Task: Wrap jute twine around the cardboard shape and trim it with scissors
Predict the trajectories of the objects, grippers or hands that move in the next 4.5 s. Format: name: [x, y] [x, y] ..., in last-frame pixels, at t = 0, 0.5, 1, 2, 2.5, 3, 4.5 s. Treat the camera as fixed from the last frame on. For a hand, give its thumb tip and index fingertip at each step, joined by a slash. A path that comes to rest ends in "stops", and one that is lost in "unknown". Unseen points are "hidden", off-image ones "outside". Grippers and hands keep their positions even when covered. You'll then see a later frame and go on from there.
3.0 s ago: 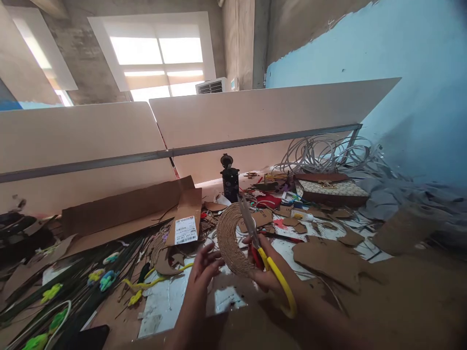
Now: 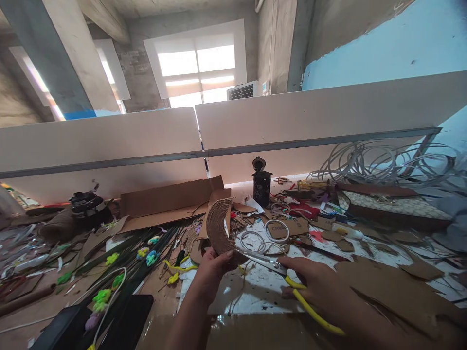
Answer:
twine-wrapped cardboard crescent: [216, 227] [216, 228] [216, 228] [256, 243] [262, 249] [265, 249] [266, 252]
red and yellow handled scissors: [285, 273] [284, 273] [285, 274] [292, 283] stops
left hand: [235, 251]/[234, 245] [235, 252]/[234, 246] [235, 252]/[233, 244] [252, 254]/[258, 246] unknown
right hand: [287, 288]/[275, 262] [285, 288]/[274, 262] [285, 287]/[274, 263] [260, 270]/[258, 265] [269, 263]/[264, 261] [269, 266]/[268, 267] [285, 251]/[278, 257]

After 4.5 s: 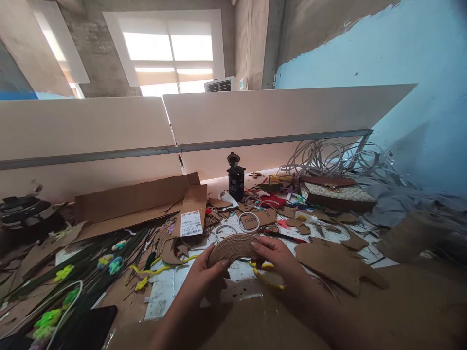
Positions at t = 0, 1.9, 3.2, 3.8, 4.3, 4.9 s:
twine-wrapped cardboard crescent: [235, 246] [236, 228] [231, 244] [272, 173] [274, 175] [250, 219]
left hand: [231, 257]/[227, 252] [214, 237]/[212, 241] [202, 248]/[202, 247] [230, 285]/[227, 279] [227, 284]/[228, 280] [209, 257]/[208, 251]
right hand: [251, 242]/[246, 249] [259, 237]/[249, 232] [261, 239]/[254, 230] [267, 211]/[267, 205] [270, 213]/[267, 205] [274, 227]/[267, 222]

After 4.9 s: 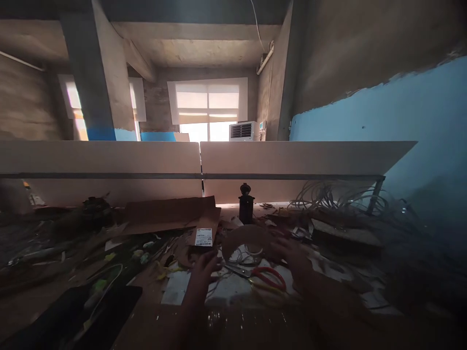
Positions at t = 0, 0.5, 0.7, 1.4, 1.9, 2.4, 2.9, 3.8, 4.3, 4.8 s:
twine-wrapped cardboard crescent: [252, 234] [248, 255] [249, 256] [248, 256] [245, 257] [243, 255] [263, 227] [284, 226] [286, 226] [247, 245]
left hand: [219, 256]/[218, 255] [242, 251]/[243, 258] [243, 253]/[243, 262] [242, 253]/[243, 261] [236, 250]/[247, 265] [233, 248]/[240, 262] [219, 238]/[227, 244] [246, 266]/[248, 276] [246, 266]/[248, 275] [223, 240]/[226, 241]
right hand: [269, 242]/[266, 240] [264, 250]/[261, 253] [262, 252]/[260, 256] [264, 253]/[262, 256] [264, 252]/[261, 254] [264, 257]/[263, 259] [271, 254]/[272, 251] [274, 247]/[280, 247] [275, 248]/[279, 245] [266, 266]/[263, 260]

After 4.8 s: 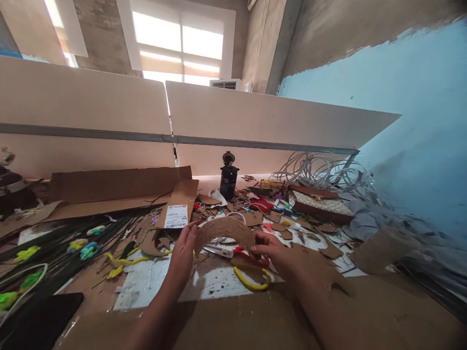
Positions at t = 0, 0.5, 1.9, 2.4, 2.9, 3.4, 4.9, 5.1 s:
twine-wrapped cardboard crescent: [228, 227] [229, 237] [234, 251] [237, 234] [234, 241] [234, 239] [238, 250] [240, 250]
left hand: [198, 225]/[202, 224] [212, 234]/[212, 242] [234, 257]/[229, 256] [220, 238]/[216, 233] [225, 250]/[220, 230] [222, 243]/[218, 236] [219, 240]/[216, 248] [219, 239]/[215, 249]
right hand: [251, 251]/[247, 243] [249, 253]/[244, 245] [241, 252]/[240, 255] [249, 235]/[245, 234] [244, 242]/[239, 241] [246, 240]/[241, 239] [243, 245]/[240, 247] [244, 244]/[240, 246]

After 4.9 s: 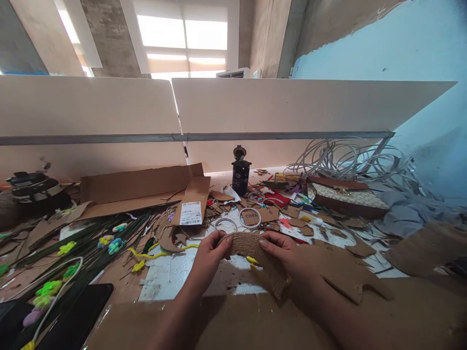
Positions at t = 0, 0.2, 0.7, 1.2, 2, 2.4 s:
twine-wrapped cardboard crescent: [254, 247] [255, 247] [258, 241] [259, 235] [257, 235] [246, 230]
left hand: [234, 237]/[231, 245] [233, 236]/[230, 245] [231, 234]/[229, 244] [230, 232]/[228, 243] [228, 232]/[224, 241] [223, 228]/[223, 231]
right hand: [259, 242]/[256, 244] [259, 241]/[256, 242] [263, 235]/[259, 235] [266, 230]/[262, 231] [265, 231]/[258, 232] [262, 237]/[257, 237]

